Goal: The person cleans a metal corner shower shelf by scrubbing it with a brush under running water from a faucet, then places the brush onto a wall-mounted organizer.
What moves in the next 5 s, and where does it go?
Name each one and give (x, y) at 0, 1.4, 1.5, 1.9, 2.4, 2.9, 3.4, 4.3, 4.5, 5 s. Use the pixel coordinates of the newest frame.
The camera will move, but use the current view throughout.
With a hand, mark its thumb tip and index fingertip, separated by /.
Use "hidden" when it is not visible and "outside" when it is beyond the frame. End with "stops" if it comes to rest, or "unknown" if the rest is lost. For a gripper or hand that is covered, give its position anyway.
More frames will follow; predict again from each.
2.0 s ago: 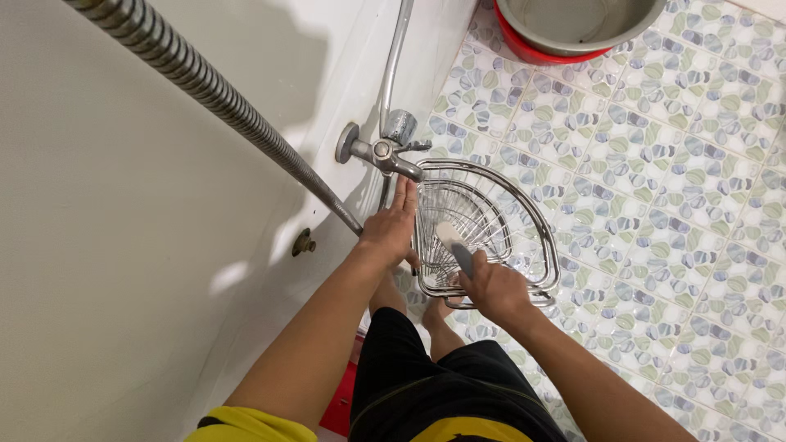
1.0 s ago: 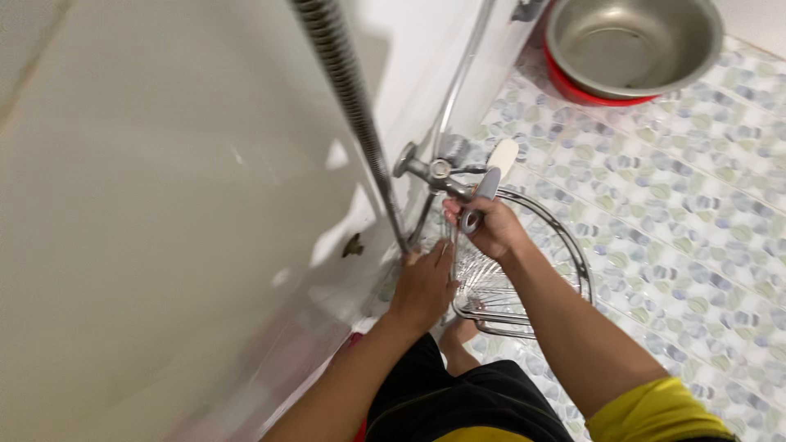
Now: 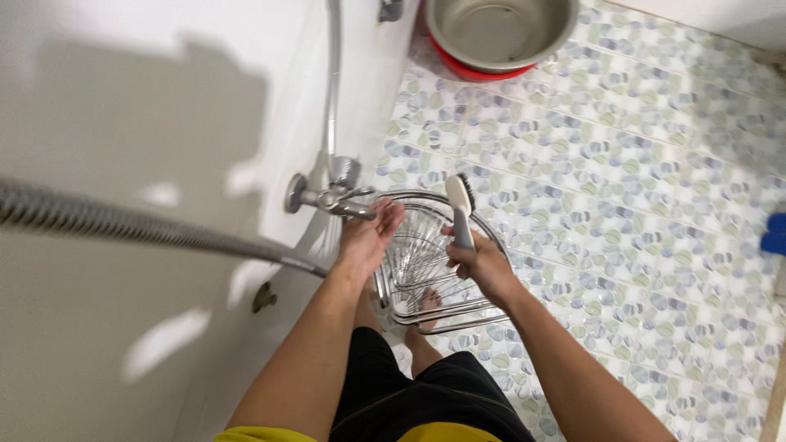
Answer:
metal wire corner shower shelf: (440, 258) (444, 253) (444, 251) (442, 248) (439, 248) (438, 248) (438, 245) (436, 249) (438, 250) (419, 218)
white scrub brush with gray handle: (462, 212) (417, 229) (411, 210) (415, 271) (427, 229) (419, 226) (410, 260) (437, 229) (435, 239) (442, 273)
left hand: (377, 210)/(388, 204) (383, 302)/(374, 227) (382, 302)/(373, 227) (382, 300)/(374, 226) (382, 300)/(376, 225) (384, 301)/(378, 225) (386, 297)/(378, 223) (384, 300)/(378, 224) (384, 288)/(366, 223) (354, 231)/(354, 224)
right hand: (451, 249)/(444, 233) (418, 233)/(433, 246) (413, 216)/(427, 227) (419, 276)/(432, 285) (425, 238)/(444, 253) (420, 232)/(444, 256) (412, 263)/(429, 271) (443, 233)/(466, 248) (444, 246)/(460, 254) (448, 286)/(467, 296)

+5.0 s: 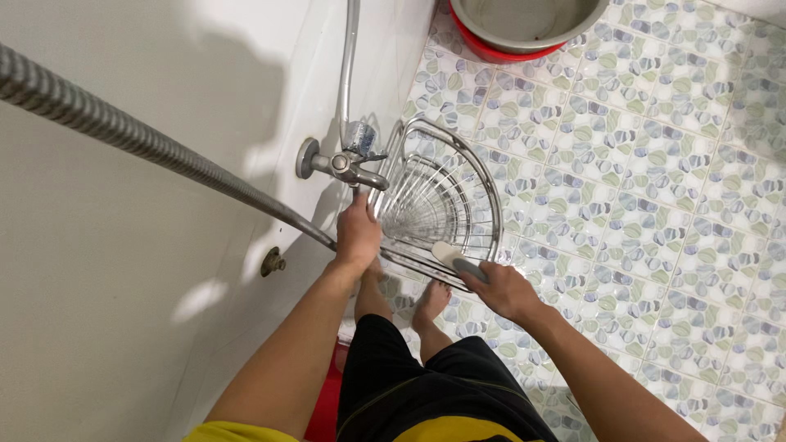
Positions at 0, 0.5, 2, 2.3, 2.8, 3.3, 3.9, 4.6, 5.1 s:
metal wire corner shower shelf: (440, 203) (441, 193) (440, 189) (439, 189) (436, 188) (455, 196) (467, 202) (486, 189) (479, 187)
white scrub brush with gray handle: (458, 262) (401, 207) (450, 228) (402, 222) (480, 239) (471, 262) (466, 245) (444, 172) (438, 177)
left hand: (371, 214)/(371, 207) (431, 263)/(385, 228) (435, 266)/(388, 221) (435, 270)/(387, 221) (427, 250)/(384, 241) (410, 238)/(403, 221) (401, 176)/(401, 192) (393, 227)/(409, 185) (398, 224)/(395, 203)
right hand: (463, 276)/(482, 287) (407, 222)/(418, 213) (459, 240)/(467, 230) (410, 231)/(419, 225) (494, 252)/(501, 242) (479, 277)/(487, 269) (474, 265)/(484, 267) (439, 181)/(447, 196) (436, 196)/(436, 221)

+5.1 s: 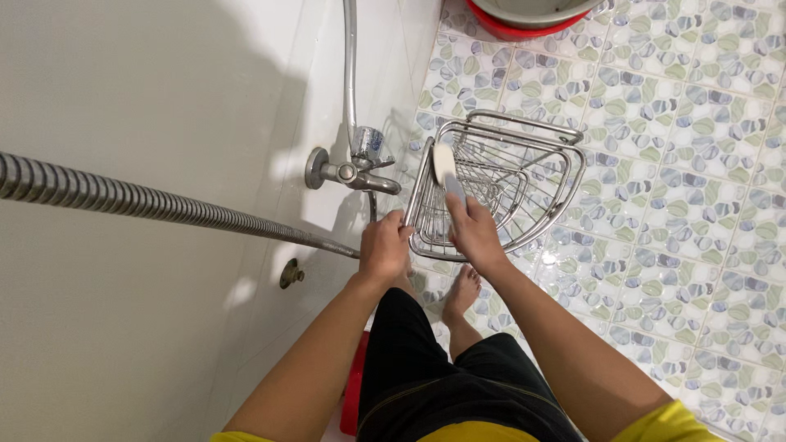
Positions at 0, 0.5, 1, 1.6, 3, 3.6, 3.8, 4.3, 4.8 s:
metal wire corner shower shelf: (494, 187) (479, 189) (477, 191) (483, 192) (484, 187) (481, 189) (484, 186) (478, 190) (466, 192)
white scrub brush with gray handle: (450, 179) (417, 230) (426, 193) (424, 219) (443, 221) (443, 225) (455, 249) (483, 222) (474, 231)
left hand: (410, 231)/(406, 210) (392, 220)/(391, 216) (396, 223)/(394, 224) (396, 243)/(395, 193) (397, 238)/(397, 189) (393, 238)/(397, 189) (396, 238)/(399, 189) (393, 239)/(395, 191) (397, 227)/(385, 196)
right hand: (448, 199)/(450, 224) (428, 254)/(449, 250) (437, 216)/(456, 215) (420, 221)/(427, 254) (455, 245)/(450, 224) (447, 237)/(469, 249) (458, 260)/(480, 268) (485, 238)/(507, 248) (472, 247)/(491, 260)

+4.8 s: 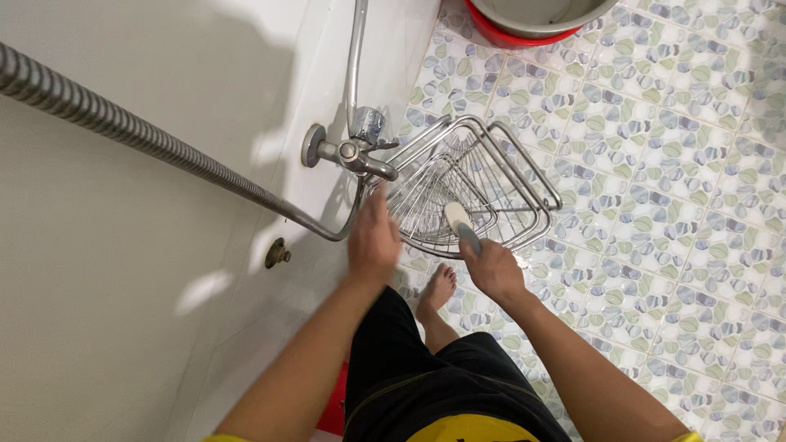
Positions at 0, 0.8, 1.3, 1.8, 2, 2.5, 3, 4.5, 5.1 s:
metal wire corner shower shelf: (462, 188) (460, 186) (457, 192) (449, 195) stops
white scrub brush with gray handle: (464, 228) (455, 215) (458, 214) (428, 207) (418, 210) (470, 193) (438, 209) (413, 213) (452, 208)
left hand: (391, 217)/(381, 185) (433, 283)/(429, 241) (415, 255)/(403, 213) (401, 260)/(388, 205) (401, 262)/(393, 206) (402, 262)/(393, 209) (403, 254)/(393, 207) (398, 239)/(385, 202) (411, 278)/(407, 238)
right hand: (462, 244)/(478, 257) (454, 224)/(472, 238) (460, 225)/(474, 241) (427, 212)/(437, 229) (412, 226)/(425, 236) (462, 204)/(473, 222) (437, 218)/(448, 239) (417, 215)/(415, 238) (434, 225)/(445, 237)

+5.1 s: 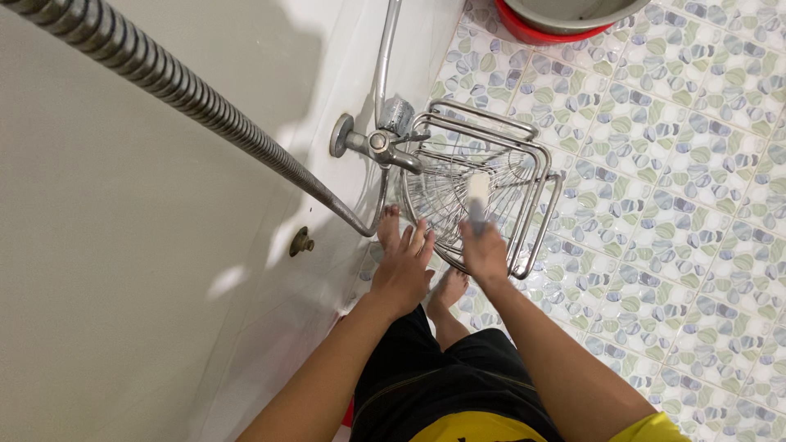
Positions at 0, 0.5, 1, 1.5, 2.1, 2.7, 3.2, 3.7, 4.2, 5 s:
metal wire corner shower shelf: (476, 188) (474, 186) (473, 188) (481, 193) (506, 212) (488, 211) (497, 211) (495, 206) (500, 198) (501, 191)
white scrub brush with gray handle: (478, 205) (474, 214) (474, 228) (508, 229) (544, 223) (524, 172) (455, 202) (472, 190) (434, 199) (464, 157)
left hand: (433, 274)/(431, 233) (416, 277)/(427, 231) (413, 282)/(429, 233) (428, 254)/(437, 240) (427, 212)/(414, 174) (445, 267)/(438, 275) (437, 271)/(415, 192) (456, 281)/(414, 191) (447, 275)/(414, 190) (433, 242)/(418, 220)
right hand: (460, 221)/(468, 234) (458, 237)/(473, 246) (461, 249)/(477, 260) (492, 247)/(496, 257) (530, 247)/(550, 257) (521, 198)/(536, 187) (452, 220)/(460, 235) (474, 194)/(490, 212) (433, 202)/(449, 222) (431, 162)/(430, 153)

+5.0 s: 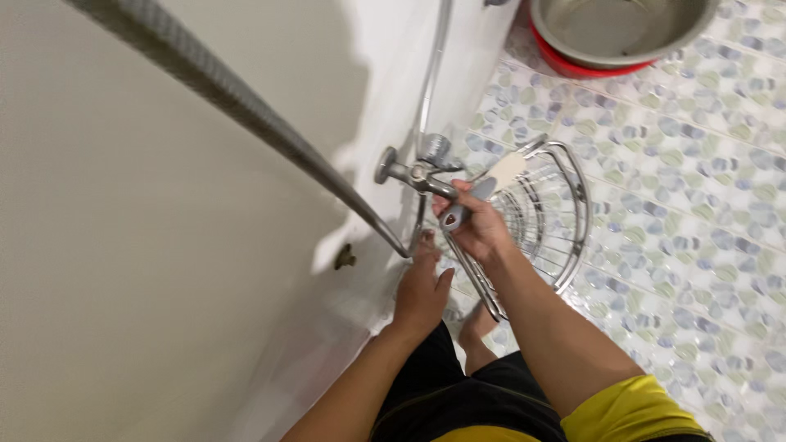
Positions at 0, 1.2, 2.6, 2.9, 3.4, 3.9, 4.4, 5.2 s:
metal wire corner shower shelf: (523, 226) (523, 226) (494, 230) (495, 230) (489, 231) (489, 234) (495, 231) (489, 233)
white scrub brush with gray handle: (485, 189) (505, 236) (478, 225) (465, 224) (504, 233) (488, 206) (455, 222) (456, 232)
left hand: (453, 272)/(438, 250) (419, 195)/(433, 213) (480, 299)/(440, 228) stops
right hand: (452, 194)/(452, 184) (508, 253)/(513, 259) (483, 234)/(500, 243) (467, 229)/(486, 238) (501, 236)/(522, 256) (490, 208)/(512, 216) (456, 226)/(475, 238) (458, 237)/(474, 256)

